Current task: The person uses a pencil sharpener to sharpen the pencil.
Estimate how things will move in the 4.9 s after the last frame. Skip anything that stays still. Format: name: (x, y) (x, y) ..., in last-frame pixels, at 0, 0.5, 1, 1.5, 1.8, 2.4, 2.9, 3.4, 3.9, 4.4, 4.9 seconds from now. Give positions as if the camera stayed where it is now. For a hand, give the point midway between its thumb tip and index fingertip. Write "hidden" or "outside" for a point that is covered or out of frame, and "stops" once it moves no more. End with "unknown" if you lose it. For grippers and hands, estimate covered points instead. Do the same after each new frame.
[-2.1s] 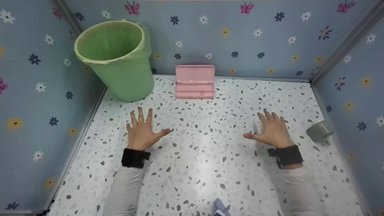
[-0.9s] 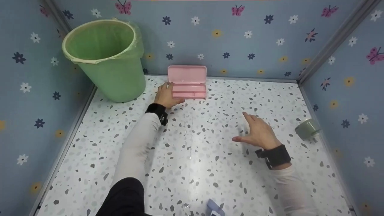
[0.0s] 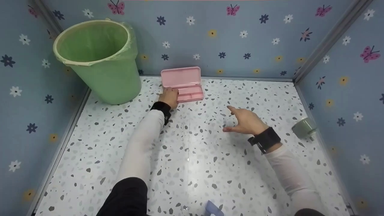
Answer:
pink pencil case: (182, 85) (182, 87) (181, 90) (187, 101) (191, 107) (197, 117) (198, 122) stops
purple pencil: hidden hidden hidden hidden hidden hidden hidden hidden (198, 129) (198, 123) (200, 117)
left hand: (173, 95) (171, 96) (171, 101) (174, 113) (178, 119) (182, 127) (184, 132) (184, 132) (186, 130) (191, 117) (189, 120)
right hand: (222, 115) (221, 116) (220, 122) (217, 118) (214, 120) (203, 126) (198, 129) (197, 129) (199, 128) (200, 122) (205, 114)

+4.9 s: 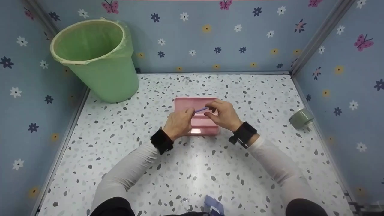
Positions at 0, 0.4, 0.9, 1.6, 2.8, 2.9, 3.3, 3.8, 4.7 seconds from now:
purple pencil: (196, 112) (194, 112) (192, 112) (191, 114) (192, 117) (192, 117) (193, 118) (195, 116) (206, 123)
green hand-crank pencil sharpener: (301, 119) (301, 119) (301, 119) hidden (301, 114) (300, 114) (292, 115) (274, 110) (233, 121)
left hand: (186, 114) (185, 115) (184, 114) (183, 116) (185, 119) (185, 118) (185, 119) (190, 121) (199, 121)
right hand: (202, 108) (211, 105) (234, 96) (275, 96) (288, 112) (288, 112) (282, 112) (263, 105) (223, 117)

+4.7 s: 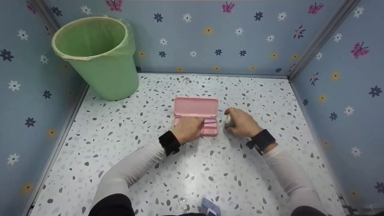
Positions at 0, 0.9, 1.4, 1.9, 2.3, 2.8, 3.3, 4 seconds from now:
purple pencil: (205, 123) (212, 124) (213, 124) (214, 124) (215, 124) (215, 124) (214, 123) (206, 122)
left hand: (198, 122) (205, 125) (207, 125) (206, 125) (208, 125) (208, 125) (210, 123) (227, 125)
right hand: (222, 118) (218, 126) (219, 125) (218, 126) (218, 126) (219, 126) (219, 125) (235, 132)

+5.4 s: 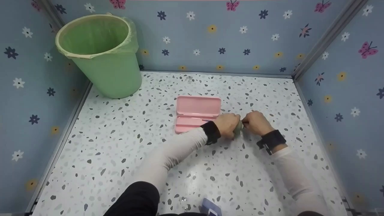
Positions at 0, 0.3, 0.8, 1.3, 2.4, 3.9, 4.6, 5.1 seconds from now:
right hand: (237, 122) (239, 126) (239, 131) (238, 136) (242, 122) (238, 125) (237, 135) (239, 136)

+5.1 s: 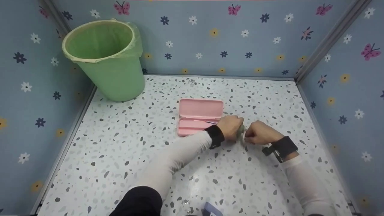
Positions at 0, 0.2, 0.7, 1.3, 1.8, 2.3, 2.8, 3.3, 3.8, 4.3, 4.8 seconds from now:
right hand: (242, 138) (243, 137) (245, 132) (244, 125) (245, 120) (242, 127) (240, 135) (240, 137) (244, 128) (243, 119) (240, 124)

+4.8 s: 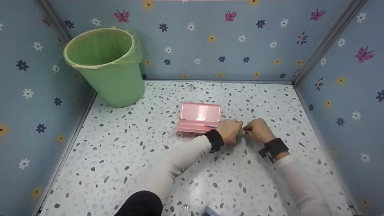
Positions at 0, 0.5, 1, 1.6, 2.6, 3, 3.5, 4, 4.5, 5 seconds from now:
right hand: (239, 128) (240, 135) (240, 140) (244, 132) (242, 122) (240, 129) (240, 137) (240, 141) (242, 134) (243, 129)

